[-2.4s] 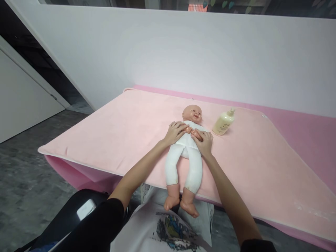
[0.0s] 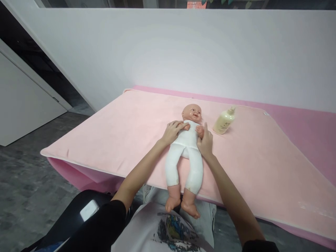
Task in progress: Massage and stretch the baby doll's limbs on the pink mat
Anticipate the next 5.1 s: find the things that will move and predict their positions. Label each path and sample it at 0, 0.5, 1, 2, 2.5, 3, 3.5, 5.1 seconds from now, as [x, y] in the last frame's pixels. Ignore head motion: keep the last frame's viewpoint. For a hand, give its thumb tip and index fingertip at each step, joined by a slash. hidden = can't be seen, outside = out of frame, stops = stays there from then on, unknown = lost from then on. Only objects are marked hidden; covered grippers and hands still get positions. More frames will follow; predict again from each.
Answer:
left hand: [179, 130]/[188, 123] [162, 121]/[154, 115] [167, 120]/[153, 113] [177, 131]/[188, 125] [173, 127]/[173, 116] [157, 121]/[149, 117] [175, 126]/[177, 117] [185, 130]/[185, 122]
right hand: [200, 137]/[205, 123] [216, 132]/[233, 133] [216, 134]/[231, 130] [203, 136]/[199, 127] [212, 131]/[220, 128] [232, 136]/[241, 137] [206, 134]/[210, 124] [195, 135]/[198, 129]

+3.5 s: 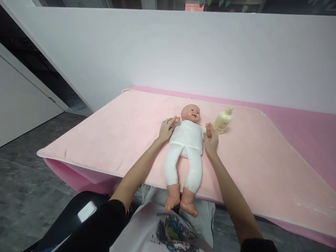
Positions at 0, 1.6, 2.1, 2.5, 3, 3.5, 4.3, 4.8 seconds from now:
left hand: [174, 126]/[176, 117] [184, 130]/[184, 122] unknown
right hand: [205, 134]/[209, 124] [194, 135]/[197, 129] [211, 130]/[214, 127] [230, 137]/[238, 137] [202, 132]/[205, 129] [194, 134]/[196, 134] [210, 132]/[216, 127] [227, 133]/[230, 132]

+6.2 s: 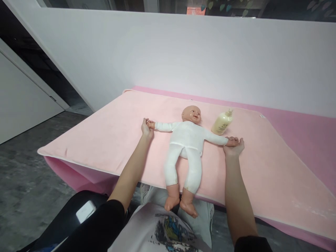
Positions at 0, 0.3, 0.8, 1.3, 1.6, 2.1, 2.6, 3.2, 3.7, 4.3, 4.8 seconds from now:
left hand: [145, 118]/[147, 120] [144, 119]/[147, 122] [142, 119]/[145, 122] [141, 119]/[145, 122] [140, 119]/[144, 122] [134, 119]/[137, 121] [144, 118]/[146, 121] [148, 121]/[150, 124] stops

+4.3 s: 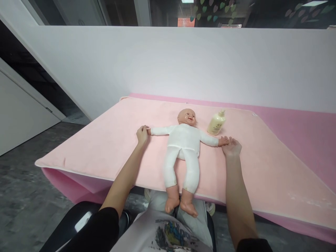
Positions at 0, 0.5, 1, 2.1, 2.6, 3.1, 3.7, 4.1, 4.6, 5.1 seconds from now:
left hand: [145, 126]/[149, 128] [144, 127]/[149, 129] [161, 132]/[163, 131] [177, 198]/[185, 190] [180, 203]/[184, 200] [176, 201]/[177, 196] [170, 202]/[176, 187] [156, 189]/[162, 164] [165, 136]/[168, 135] unknown
right hand: [231, 140]/[231, 137] [226, 135]/[226, 137] [224, 138]/[230, 140] stops

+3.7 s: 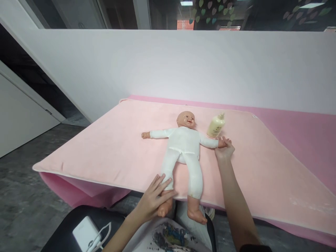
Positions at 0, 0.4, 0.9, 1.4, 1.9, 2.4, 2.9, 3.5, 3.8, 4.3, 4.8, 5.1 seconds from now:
left hand: [169, 207]/[176, 192] [155, 193]/[161, 168] [165, 139]/[167, 138] unknown
right hand: [224, 141]/[227, 140] [213, 143]/[215, 136] [203, 140]/[206, 134] [199, 143]/[200, 133] [197, 132]/[196, 133] [196, 134]/[196, 132] [200, 143]/[200, 143] [198, 137]/[198, 137] [197, 133]/[197, 137] [198, 137]/[198, 139] [202, 143]/[201, 144] [199, 139]/[198, 138]

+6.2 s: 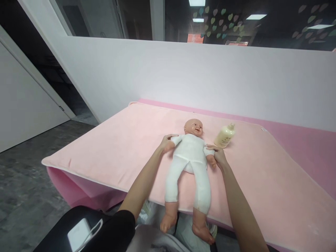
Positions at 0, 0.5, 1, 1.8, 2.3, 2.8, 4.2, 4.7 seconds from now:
right hand: [209, 150]/[208, 150] [206, 146]/[205, 146] [205, 141]/[204, 144] [209, 150]/[206, 148] [205, 142]/[205, 146] [208, 150]/[208, 148] stops

